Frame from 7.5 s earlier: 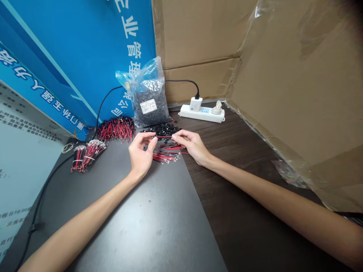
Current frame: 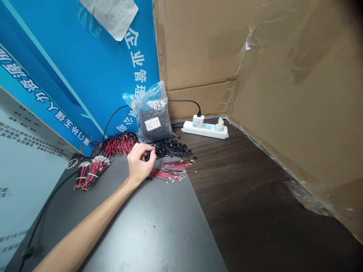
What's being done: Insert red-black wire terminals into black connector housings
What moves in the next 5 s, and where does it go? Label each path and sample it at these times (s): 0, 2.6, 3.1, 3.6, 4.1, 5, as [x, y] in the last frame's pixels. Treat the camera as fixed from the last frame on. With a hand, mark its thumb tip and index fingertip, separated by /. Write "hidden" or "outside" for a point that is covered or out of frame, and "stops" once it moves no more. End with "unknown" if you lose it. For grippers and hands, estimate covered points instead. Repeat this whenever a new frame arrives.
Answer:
small black connector housing: hidden hidden [154, 145] [156, 147] [158, 149] [162, 148]
left hand: [154, 150]/[156, 153] [158, 160]/[163, 166] [151, 147]/[154, 144] [154, 149]/[156, 149] [154, 151]/[158, 150] [158, 150]/[164, 146]

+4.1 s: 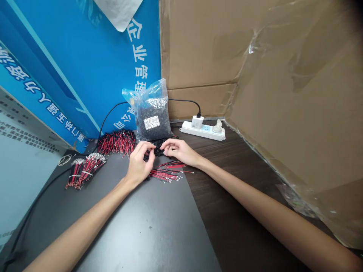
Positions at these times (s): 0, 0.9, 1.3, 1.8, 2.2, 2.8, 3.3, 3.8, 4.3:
black wire with metal terminals: [162, 151] hidden hidden hidden hidden [165, 142] hidden hidden hidden
left hand: [151, 150]/[156, 150] [156, 150]/[162, 146] [157, 150]/[161, 149] [158, 150]/[162, 147] [156, 150]/[162, 146] [156, 150]/[162, 145] [158, 152]/[164, 147] stops
right hand: [163, 153]/[161, 151] [160, 151]/[160, 154] [162, 159]/[159, 155] [161, 154]/[159, 153] [162, 154]/[159, 152] [169, 134]/[169, 137] [180, 130]/[183, 133] [183, 128]/[186, 132] [186, 125]/[187, 130]

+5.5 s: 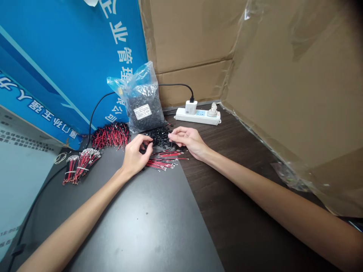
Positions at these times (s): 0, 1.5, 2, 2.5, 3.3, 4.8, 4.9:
small black connector housing: [153, 142] [158, 142] [159, 143] [160, 144] [161, 144] [158, 143] [149, 138]
black wire with metal terminals: [171, 142] [162, 143] [163, 145] [163, 145] [163, 145] [151, 144] [141, 142]
left hand: [151, 143]/[153, 143] [156, 144]/[159, 141] [158, 145]/[160, 142] [159, 145]/[160, 143] [160, 146]/[162, 144] [157, 144]/[157, 142] [150, 141]/[148, 138]
right hand: [167, 136]/[172, 137] [164, 147]/[163, 144] [164, 148]/[164, 146] [164, 148]/[164, 146] [165, 147]/[165, 147] [164, 150]/[163, 142] [164, 151]/[162, 144]

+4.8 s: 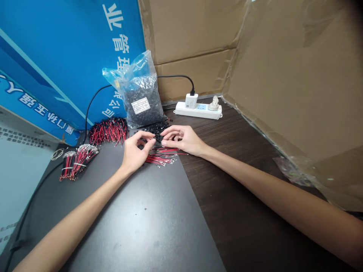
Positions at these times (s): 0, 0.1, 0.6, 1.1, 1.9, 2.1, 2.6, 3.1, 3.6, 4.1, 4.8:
small black connector housing: [155, 138] [146, 133] [141, 133] [140, 133] [133, 131] [131, 131] [151, 139] stops
black wire with metal terminals: [149, 140] [138, 137] [133, 138] [132, 138] hidden hidden hidden hidden hidden hidden hidden
red wire with metal terminals: hidden hidden hidden [168, 149] [164, 145] [169, 141] [161, 140] [162, 139] [161, 136] stops
left hand: [155, 140]/[154, 138] [147, 136]/[146, 133] [141, 135]/[140, 133] [140, 135]/[139, 133] [133, 133]/[131, 131] [132, 134]/[129, 131] [149, 141]/[150, 138] [151, 140]/[150, 136] stops
right hand: [162, 145]/[161, 137] [162, 146]/[160, 140] [162, 150]/[158, 148] [160, 149]/[160, 151] [165, 139]/[164, 149] [163, 135]/[166, 141] [163, 137]/[167, 133] [165, 135]/[167, 125] [165, 133]/[169, 128] [165, 133]/[170, 130] [165, 133]/[171, 131]

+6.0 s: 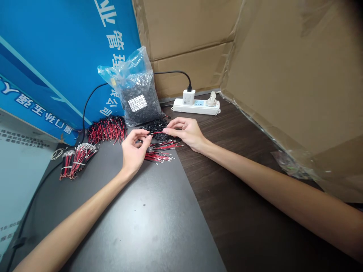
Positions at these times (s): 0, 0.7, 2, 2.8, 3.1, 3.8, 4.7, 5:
small black connector housing: [150, 134] [153, 135] [158, 139] [158, 138] [149, 134] [144, 133] [112, 119] hidden
black wire with metal terminals: hidden hidden hidden hidden [157, 132] [155, 129] [111, 128] hidden
red wire with metal terminals: [159, 132] [160, 134] [160, 138] [159, 137] [157, 133] [155, 130] [112, 129] hidden
left hand: [153, 136]/[149, 133] [155, 137]/[152, 135] [159, 140]/[158, 139] [159, 140]/[158, 138] [151, 136]/[149, 134] [146, 134]/[143, 133] [111, 123]/[114, 119] [113, 122]/[112, 117]
right hand: [162, 131]/[168, 129] [161, 133]/[165, 129] [160, 137]/[161, 134] [159, 136]/[160, 132] [162, 132]/[162, 128] [165, 128]/[165, 127] [160, 143]/[159, 140] [161, 143]/[159, 140]

